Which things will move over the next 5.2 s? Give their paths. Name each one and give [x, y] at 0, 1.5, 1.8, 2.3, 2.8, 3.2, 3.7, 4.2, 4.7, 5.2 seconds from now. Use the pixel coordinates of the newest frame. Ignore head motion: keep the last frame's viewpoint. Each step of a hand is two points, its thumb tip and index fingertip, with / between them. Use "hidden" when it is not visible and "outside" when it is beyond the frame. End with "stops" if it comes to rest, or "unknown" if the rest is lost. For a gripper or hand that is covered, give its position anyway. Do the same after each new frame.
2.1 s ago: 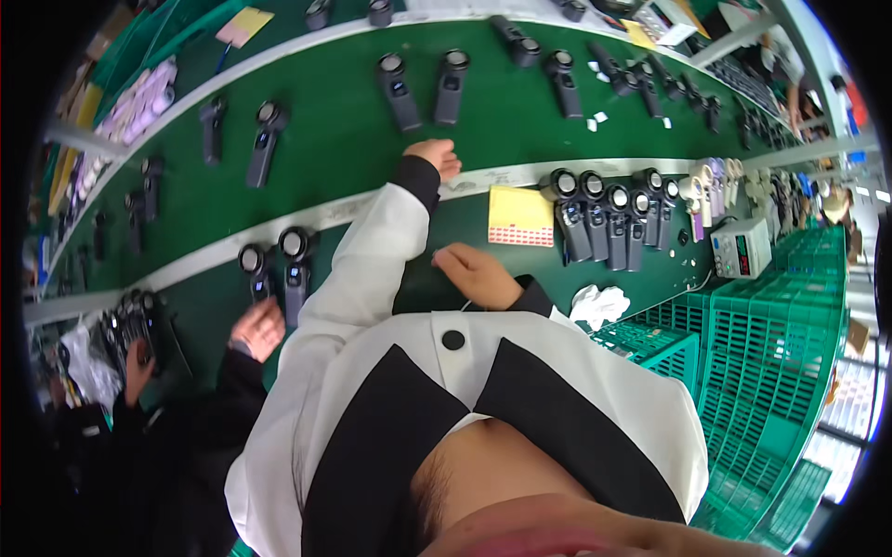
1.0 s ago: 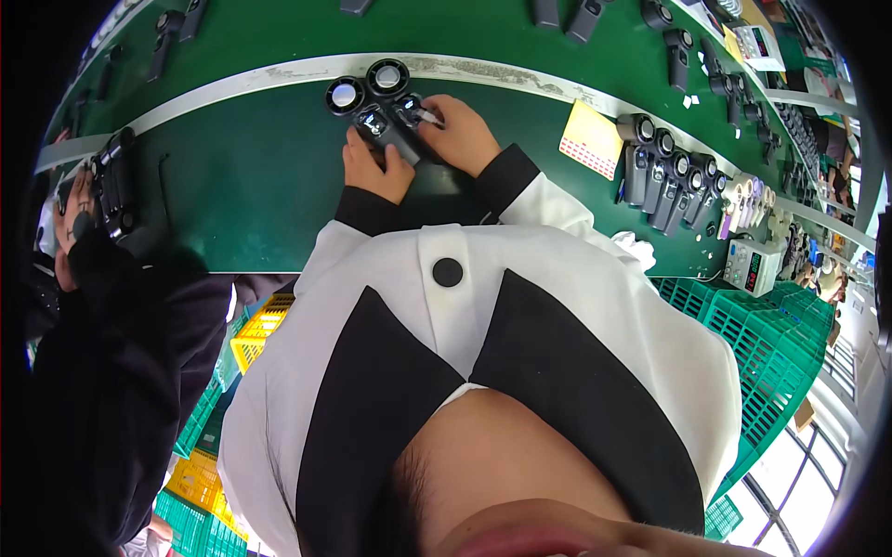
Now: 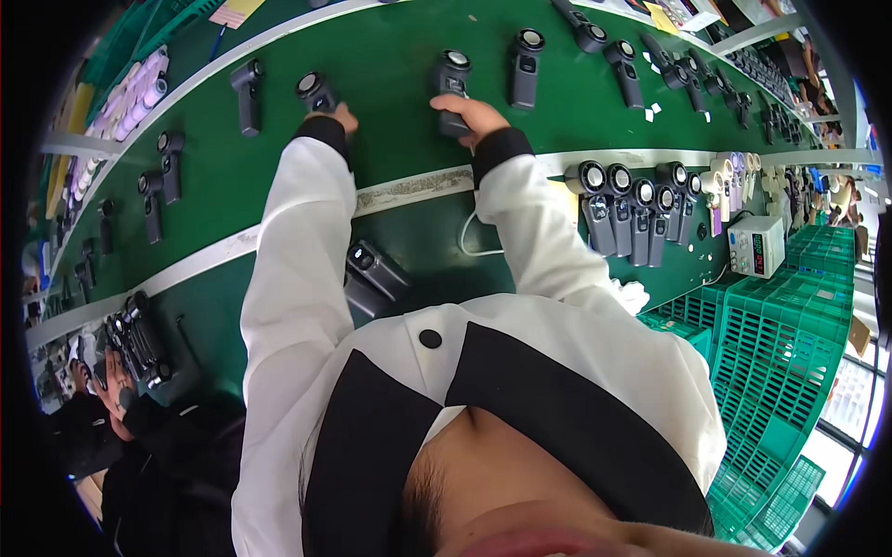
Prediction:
dark gray handheld fan: [319, 97] [365, 420] [370, 426] [351, 432] [276, 468] [269, 435] [324, 378] [326, 395] [311, 384] [269, 293]
dark gray handheld fan: [452, 92] [444, 453] [444, 433] [400, 373] [268, 341] [214, 334] stops
white charging cable: [468, 240] hidden hidden hidden hidden [383, 354] [470, 354] [467, 355] [465, 350] [469, 338]
left hand: [348, 114]/[335, 117] [374, 406]/[366, 369] [384, 411]/[381, 378] [366, 414]/[356, 371] [287, 442]/[276, 417] [292, 417]/[280, 392] [337, 365]/[331, 335] [336, 378]/[331, 351] [322, 376]/[319, 346] [278, 299]/[273, 284]
right hand: [440, 99]/[442, 108] [438, 392]/[413, 366] [442, 388]/[416, 357] [404, 353]/[381, 333] [268, 348]/[286, 337] [278, 329]/[282, 320] [444, 300]/[441, 282] [421, 308]/[424, 299] [427, 297]/[443, 289] [426, 287]/[437, 280]

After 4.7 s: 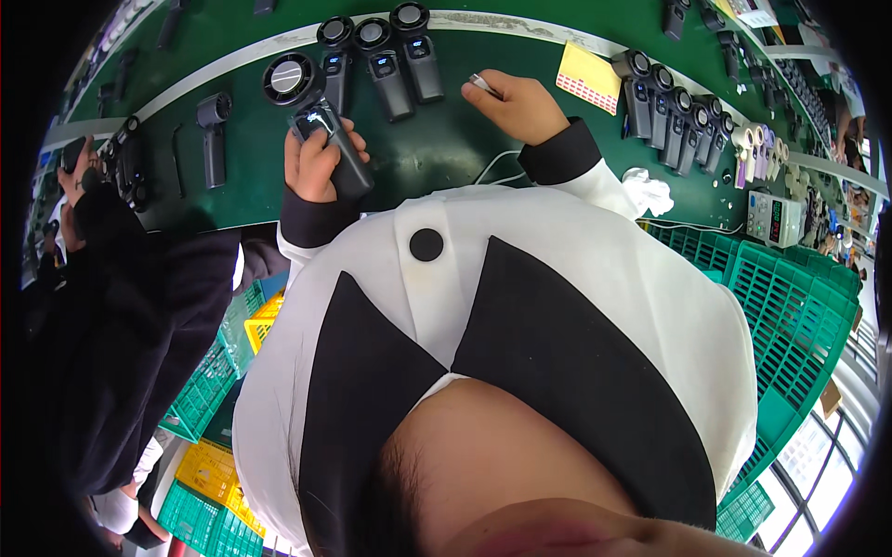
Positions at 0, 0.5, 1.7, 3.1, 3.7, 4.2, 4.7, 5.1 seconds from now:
dark gray handheld fan: [316, 125] [293, 83] [327, 67] stops
dark gray handheld fan: [637, 93] [637, 93] [637, 93] [632, 75] [499, 49] [472, 69] [460, 69] [444, 63]
dark gray handheld fan: [661, 107] [661, 107] [661, 107] [695, 116] [584, 78] [561, 84] [550, 83] [535, 72]
white charging cable: [492, 164] [496, 158] [543, 140] [620, 160] hidden hidden hidden hidden
left hand: [326, 145]/[335, 115] [297, 99]/[296, 88] [362, 105]/[360, 95] [622, 90]/[621, 78] [472, 90]/[483, 31] [458, 108]/[457, 43] [450, 108]/[447, 45] [438, 102]/[437, 42]
right hand: [468, 90]/[483, 95] [467, 90]/[477, 94] [611, 87]/[598, 92] [679, 124]/[663, 106] [583, 97]/[547, 76] [541, 103]/[516, 73] [528, 100]/[508, 73] [514, 94]/[497, 67]

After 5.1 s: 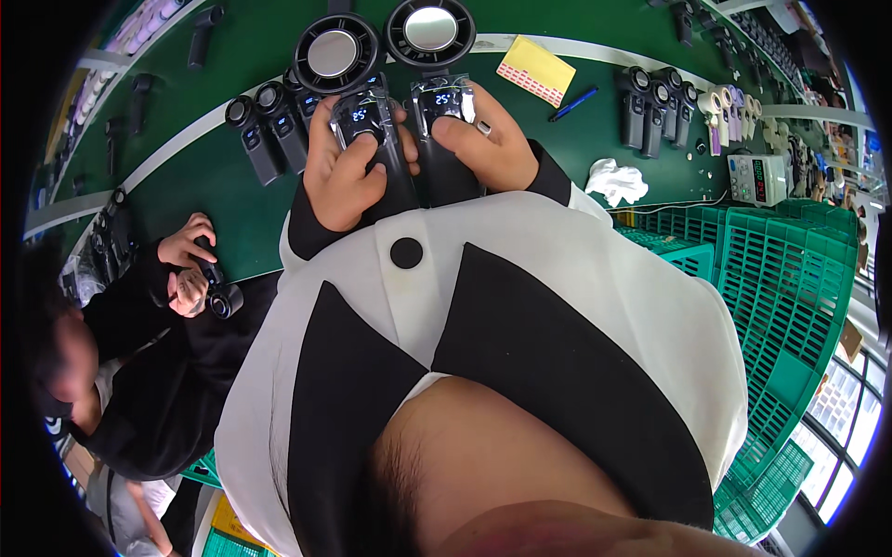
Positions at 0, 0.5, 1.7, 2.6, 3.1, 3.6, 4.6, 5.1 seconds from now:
dark gray handheld fan: [360, 118] [353, 115] [216, 173] hidden hidden hidden hidden hidden
dark gray handheld fan: [442, 104] [430, 97] [392, 80] [413, 79] stops
dark gray handheld fan: [634, 109] [634, 109] [634, 109] [620, 93] [597, 55] [344, 118] [354, 157] [359, 168]
dark gray handheld fan: [655, 120] [655, 120] [655, 120] [640, 109] [703, 111] [457, 102] [444, 128] [458, 137]
white charging cable: hidden hidden hidden [594, 149] [619, 144] [438, 209] hidden hidden
left hand: [373, 149]/[362, 92] [367, 151]/[347, 88] [230, 162]/[219, 175] [618, 115]/[593, 93] [553, 79]/[564, 57] [354, 166]/[344, 86] [360, 183]/[349, 98] [368, 186]/[348, 102]
right hand: [435, 127]/[416, 104] [425, 121]/[408, 97] [393, 87]/[415, 86] [622, 111]/[635, 123] [698, 129]/[664, 103] [457, 120]/[428, 98] [434, 148]/[408, 127] [444, 161]/[417, 123]

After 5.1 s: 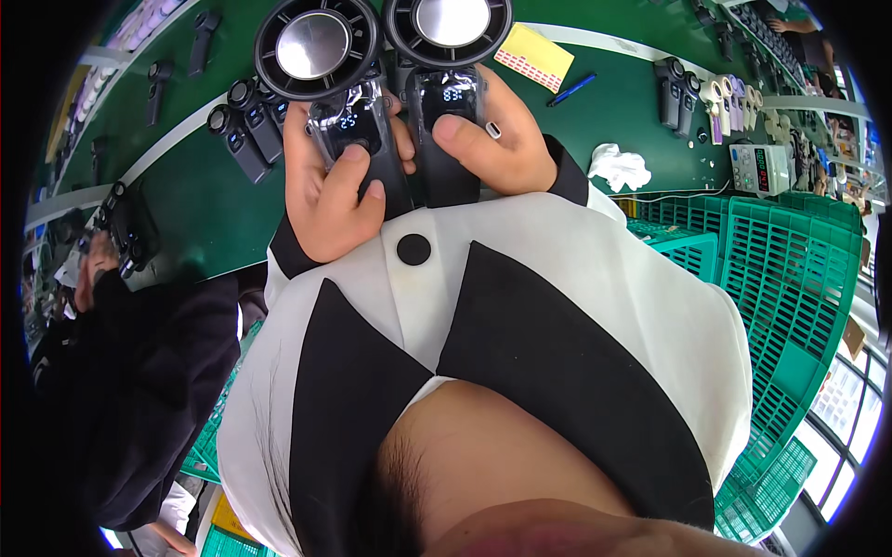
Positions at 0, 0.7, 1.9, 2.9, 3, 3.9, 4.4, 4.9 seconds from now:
dark gray handheld fan: [348, 123] [275, 153] [300, 234] [230, 250] [231, 249] [307, 231] [308, 225] [257, 216]
dark gray handheld fan: [452, 100] [463, 81] [465, 78] [472, 81] [472, 81] [481, 89] [483, 95] [488, 93]
left hand: [362, 157]/[343, 73] [318, 212]/[299, 92] [310, 237]/[320, 233] [270, 271]/[246, 200] [269, 270]/[247, 200] [319, 251]/[322, 243] [338, 248]/[329, 243] [284, 235]/[279, 207]
right hand: [439, 128]/[412, 92] [453, 101]/[436, 68] [475, 70]/[455, 81] [478, 72]/[465, 80] [476, 73]/[462, 80] [483, 91]/[475, 94] [484, 93]/[480, 99] [488, 96]/[482, 97]

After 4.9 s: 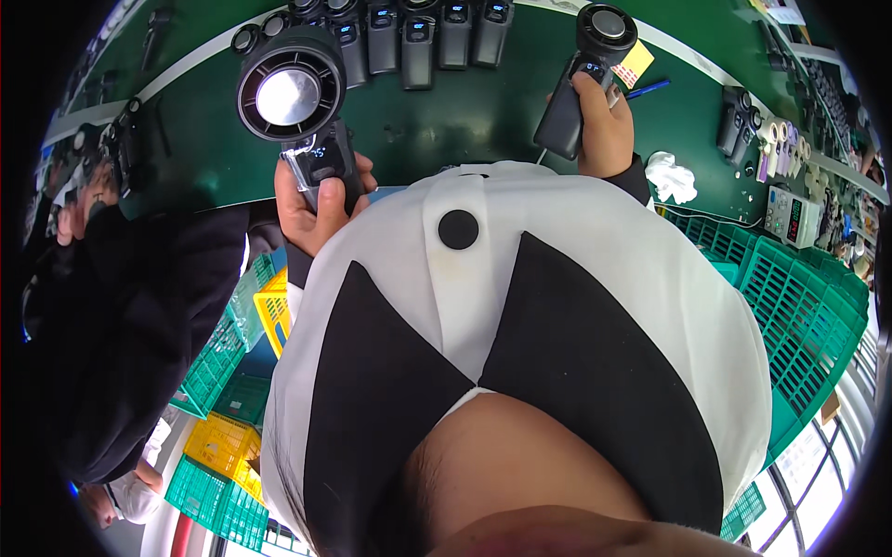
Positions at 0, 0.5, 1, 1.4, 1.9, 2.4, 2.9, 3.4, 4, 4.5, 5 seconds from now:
dark gray handheld fan: [316, 153] [362, 119] [414, 91] [420, 56] [415, 48] [412, 47] [550, 30] [701, 93] [704, 81] stops
dark gray handheld fan: [585, 75] [572, 77] [583, 70] [582, 56] [566, 48] [544, 44] [564, 38] stops
dark gray handheld fan: [733, 120] [733, 120] [733, 120] [733, 120] [733, 120] [733, 120] [733, 120] [733, 120] [724, 110] [691, 76] [492, 45]
dark gray handheld fan: [746, 135] [746, 135] [746, 135] [746, 135] [746, 135] [746, 135] [746, 135] [746, 135] [738, 134] [770, 142] [622, 78]
white charging cable: [541, 156] hidden hidden hidden [561, 129] [562, 127] [593, 139] [619, 164] [653, 162] [720, 177] [702, 173]
left hand: [333, 177]/[329, 142] [368, 151]/[367, 132] [410, 116]/[405, 114] [413, 83]/[414, 79] [405, 77]/[414, 75] [402, 77]/[410, 72] [517, 60]/[530, 40] [693, 101]/[685, 93] [723, 125]/[706, 100] [673, 88]/[678, 77] [475, 96]/[494, 34]
right hand: [582, 78]/[571, 76] [562, 93]/[552, 72] [571, 88]/[566, 63] [571, 75]/[566, 55] [558, 64]/[555, 54] [540, 57]/[540, 56] [597, 75]/[595, 70] [734, 150]/[724, 159] [722, 130]/[721, 142] [768, 158]/[739, 131] [619, 97]/[581, 86]

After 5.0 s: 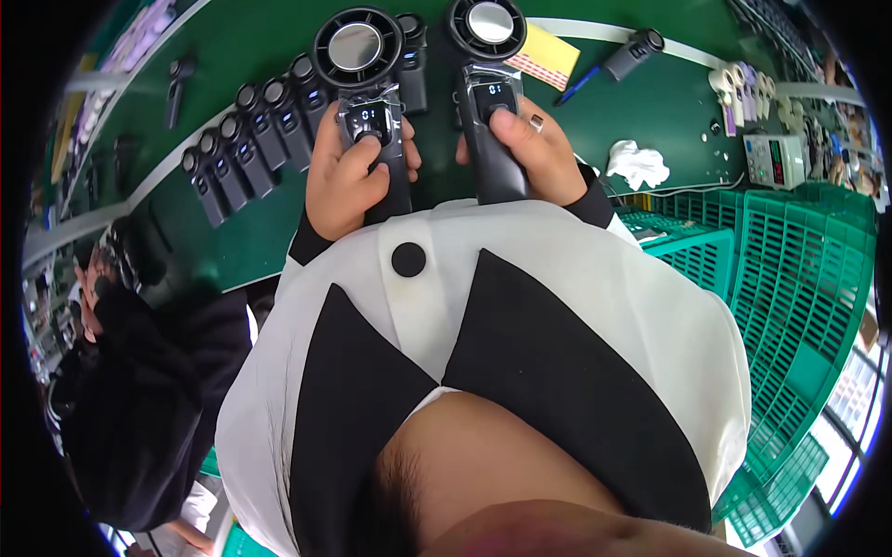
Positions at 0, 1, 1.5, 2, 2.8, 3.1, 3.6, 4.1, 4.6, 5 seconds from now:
dark gray handheld fan: [411, 61] [411, 61] [411, 61] [411, 61] [411, 61] [411, 61] [411, 61] [411, 61] [430, 62] [404, 9]
dark gray handheld fan: [368, 118] [335, 138] [322, 147] [320, 156] [270, 155] [156, 210] [171, 209] [172, 197] [172, 197] hidden
dark gray handheld fan: [493, 97] [423, 107] [407, 114] [408, 121] [385, 110] [491, 63] [528, 72] [482, 77] [495, 76] [495, 76]
white charging cable: [623, 153] [563, 166] [552, 168] [552, 172] [521, 166] [507, 179] [530, 182] [553, 174] [578, 166] hidden
left hand: [377, 164]/[377, 102] [360, 174]/[355, 111] [356, 178]/[343, 116] [357, 181]/[345, 125] [317, 165]/[312, 127] [172, 205]/[171, 212] [178, 200]/[180, 209] [184, 198]/[197, 201] [423, 133]/[408, 118] [410, 133]/[398, 95]
right hand: [497, 117]/[469, 118] [424, 126]/[411, 101] [411, 139]/[388, 121] [413, 147]/[393, 122] [393, 127]/[380, 115] [496, 64]/[492, 74] [524, 79]/[532, 71] [484, 77]/[495, 66] [422, 86]/[456, 83] outside

